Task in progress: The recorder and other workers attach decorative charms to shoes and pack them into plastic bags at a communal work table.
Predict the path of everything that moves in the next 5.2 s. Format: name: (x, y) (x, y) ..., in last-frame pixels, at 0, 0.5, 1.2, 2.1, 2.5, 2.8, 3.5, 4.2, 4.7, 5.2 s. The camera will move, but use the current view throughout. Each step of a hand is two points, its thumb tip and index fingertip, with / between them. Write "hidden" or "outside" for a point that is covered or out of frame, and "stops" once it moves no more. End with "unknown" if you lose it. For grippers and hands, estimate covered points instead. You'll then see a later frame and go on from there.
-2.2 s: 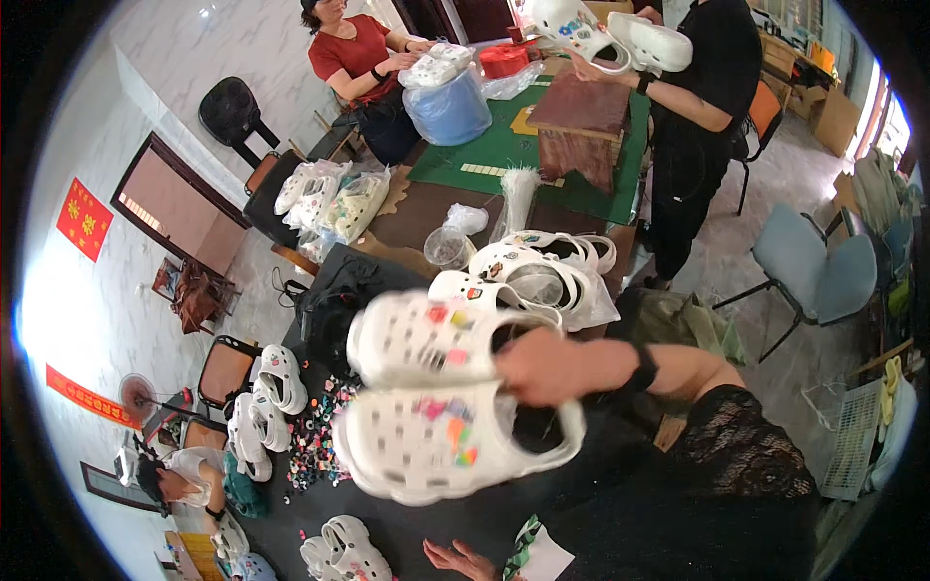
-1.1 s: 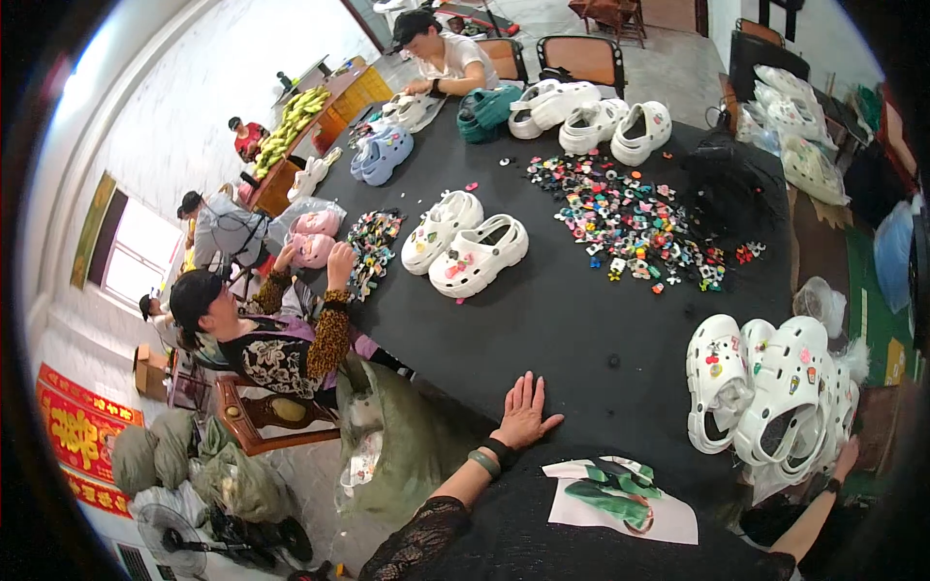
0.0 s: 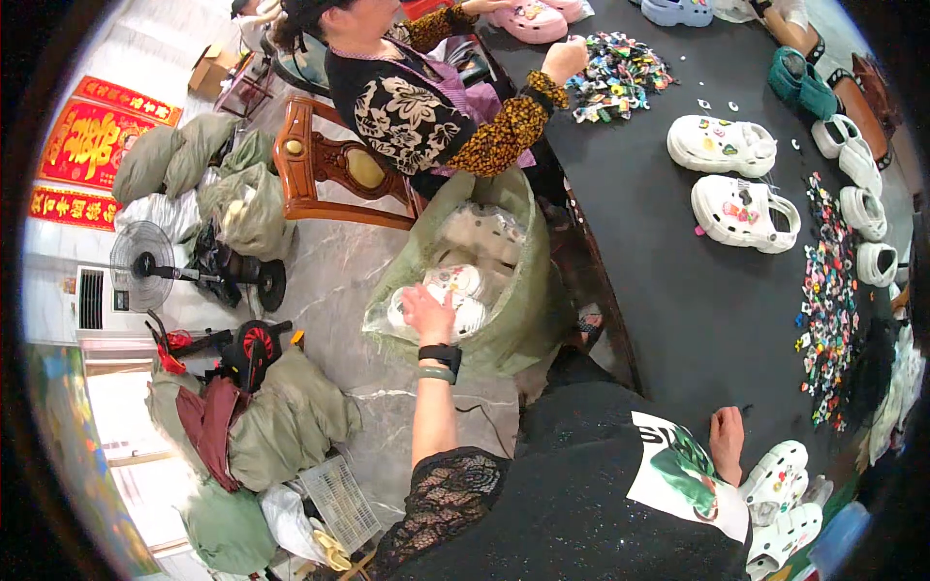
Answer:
pair of white clogs with pink star charm: (452, 301) (458, 301) (455, 301) (533, 301) (762, 353) (795, 365) (772, 362) (773, 378) (754, 389) (738, 413)
clear plastic shoe bag: (442, 305) (446, 305) (448, 305) (520, 304) (755, 359) (793, 372) (765, 372) (767, 391) (753, 398) (739, 401)
left hand: (451, 295)/(425, 286) (445, 295)/(437, 305) (418, 311)/(400, 318) (407, 286)/(409, 315) (741, 415)/(721, 439) (785, 384)/(771, 404) (689, 399)/(716, 374) (723, 410)/(738, 401) (719, 286)/(710, 297) (717, 295)/(697, 305)
right hand: (718, 419)/(721, 419) (715, 416)/(721, 419) (717, 415)/(722, 420) (713, 411)/(718, 414) (789, 403)/(769, 359) (779, 386)/(768, 373) (733, 460)/(731, 449) (727, 401)/(753, 395) (739, 423)/(752, 409) (728, 445)/(739, 438)

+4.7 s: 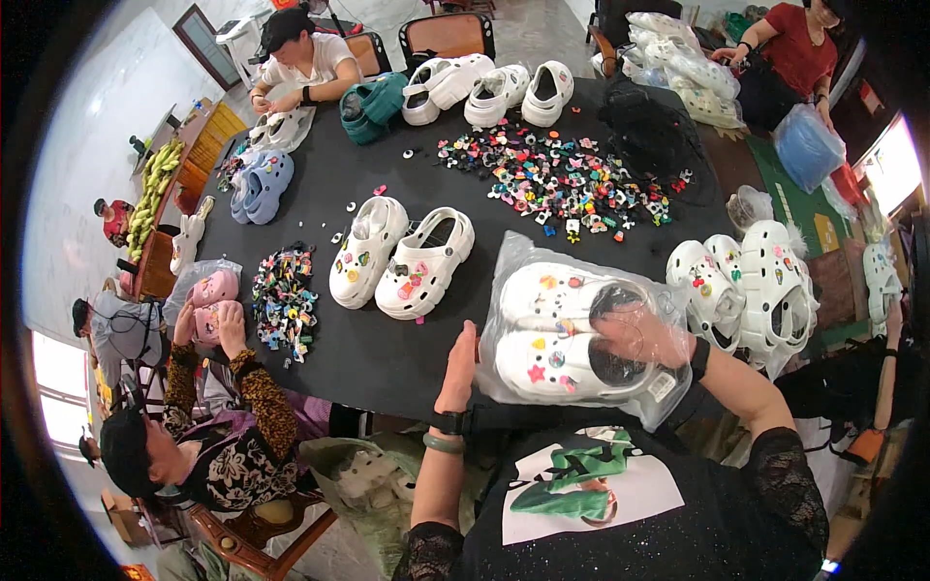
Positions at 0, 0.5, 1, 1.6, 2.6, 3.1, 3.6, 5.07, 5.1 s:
pair of white clogs with pink star charm: (570, 331) (585, 355) (627, 349) (642, 322) (611, 304) stops
clear plastic shoe bag: (581, 331) (574, 352) (520, 361) (515, 350) (467, 364) (458, 364) (453, 376) (477, 379) (477, 379)
left hand: (469, 325)/(484, 329) (475, 331)/(478, 351) (426, 355)/(430, 364) (433, 348)/(434, 362) (407, 416)/(403, 404) (385, 413)/(392, 397) (405, 443)/(416, 428) (446, 428)/(439, 423) (442, 423)/(439, 424)
right hand: (606, 345)/(598, 327) (622, 362)/(622, 347) (657, 352)/(659, 333) (673, 328)/(673, 322) (628, 324)/(642, 309) (544, 415)/(511, 383) (529, 419)/(487, 380) (544, 356)/(554, 355) (542, 354)/(552, 352)

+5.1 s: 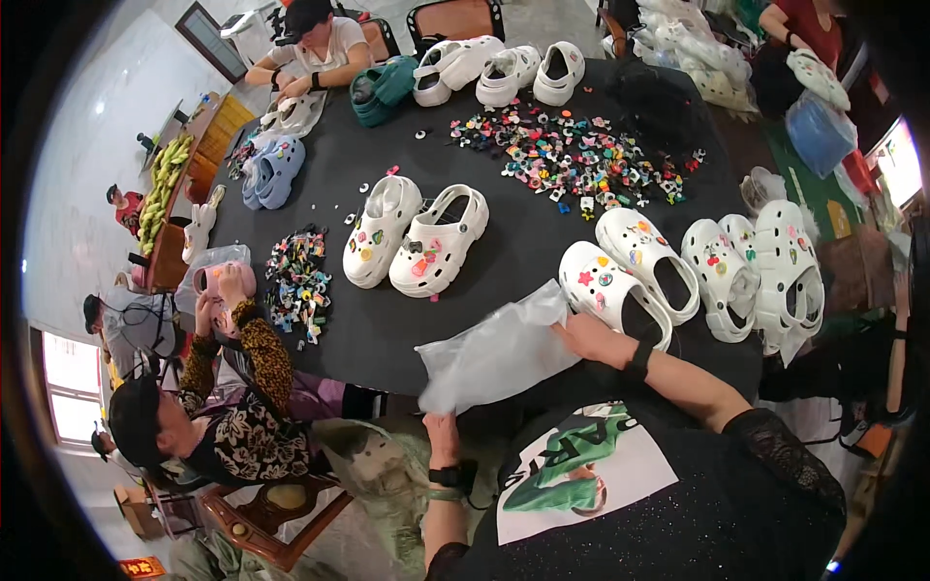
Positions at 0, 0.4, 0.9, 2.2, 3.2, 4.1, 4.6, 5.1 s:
clear plastic shoe bag: (491, 356) (488, 346) (499, 352) (472, 311) (514, 362) (500, 335) stops
left hand: (456, 402)/(453, 403) (437, 389)/(440, 408) (477, 368)/(460, 343) (514, 385)/(471, 354) (482, 402)/(494, 385) (466, 347)/(466, 355) (470, 343)/(458, 346) (496, 362)/(487, 349)
right hand: (556, 331)/(567, 330) (539, 332)/(546, 292) (510, 350)/(503, 317) (530, 319)/(530, 322) (553, 335)/(533, 317) (519, 322)/(530, 294) (522, 370)/(495, 351) (518, 353)/(513, 339)

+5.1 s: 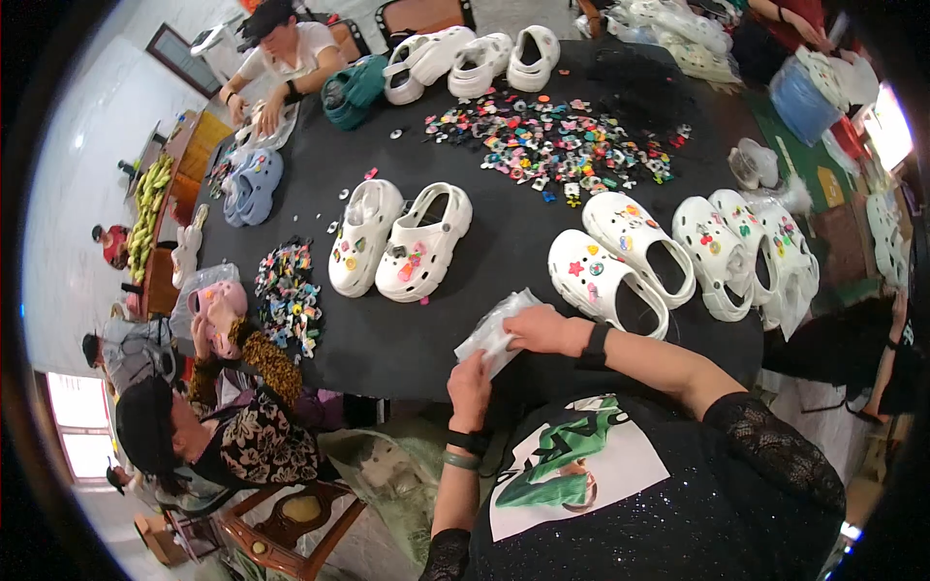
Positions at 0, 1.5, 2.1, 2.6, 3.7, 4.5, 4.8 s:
pair of white clogs with pink star charm: (622, 266) (629, 265) (627, 265) (630, 269) (628, 267) (586, 289) (579, 282)
clear plastic shoe bag: (497, 333) hidden (631, 303) (638, 312) (523, 297) stops
left hand: (493, 359)/(482, 348) (596, 296)/(564, 251) (596, 295)/(569, 251) (595, 296)/(568, 250) (615, 315)/(564, 268) (567, 317)/(572, 311) (583, 277)/(591, 271)
right hand: (514, 349)/(507, 334) (621, 304)/(614, 290) (621, 277)/(621, 253) (646, 329)/(647, 297) (674, 266)/(682, 245) (625, 293)/(628, 300) (595, 283)/(593, 268)

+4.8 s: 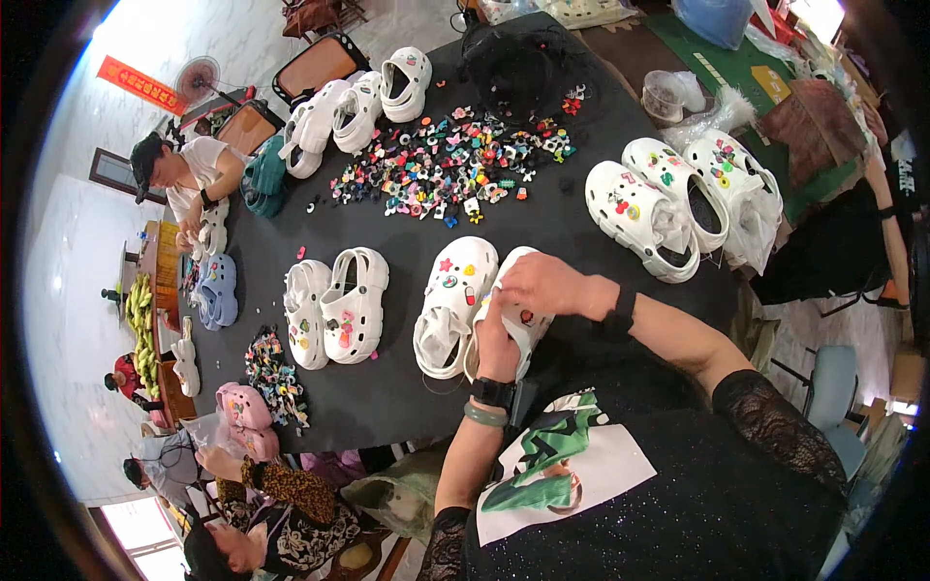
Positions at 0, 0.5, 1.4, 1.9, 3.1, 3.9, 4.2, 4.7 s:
pair of white clogs with pink star charm: (482, 308) (484, 308) (486, 310) (484, 307) (484, 309) (482, 309) (492, 287) (510, 279)
left hand: (496, 295)/(507, 283) (500, 299)/(501, 294) (513, 301)/(515, 284) (514, 299)/(518, 285) (501, 305)/(523, 295) (422, 310)/(429, 302) (446, 313)/(441, 303) (513, 328)/(479, 315)
right hand: (512, 296)/(508, 281) (522, 203)/(522, 197) (514, 284)/(509, 268) (519, 284)/(511, 268) (509, 278)/(506, 258) (525, 360)/(550, 272) (524, 296)/(529, 245) (528, 311)/(537, 284)

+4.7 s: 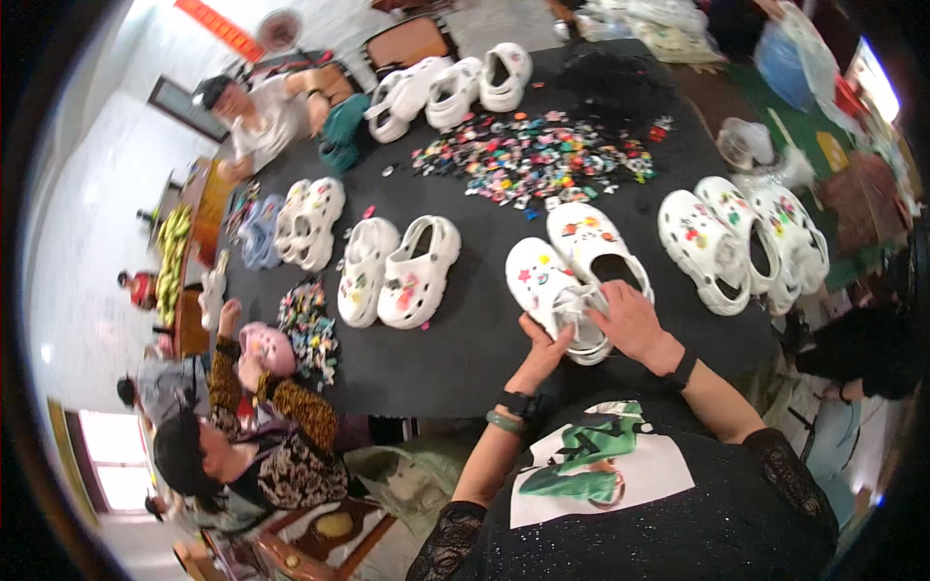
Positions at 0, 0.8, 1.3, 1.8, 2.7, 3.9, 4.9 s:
pair of white clogs with pink star charm: (578, 279) (577, 277) (605, 244) (611, 239) (609, 238) (609, 236) (821, 226)
clear plastic shoe bag: (577, 311) (581, 308) (612, 276) (613, 265) (605, 265) (599, 263) (834, 252)
pair of white clogs with pink bow charm: (397, 272) (397, 272) (401, 268) (410, 259) (413, 250) (514, 168) (516, 185)
left hand: (569, 327)/(536, 308) (470, 307)/(465, 300) (422, 266)/(391, 258) (413, 246)/(380, 231) (404, 238)/(402, 232) (515, 189)/(519, 148) (509, 193)/(507, 186)
right hand: (592, 310)/(605, 287) (604, 308)/(607, 283) (633, 275)/(635, 253) (631, 269)/(642, 236) (620, 275)/(633, 243) (615, 271)/(624, 249) (835, 267)/(842, 251)

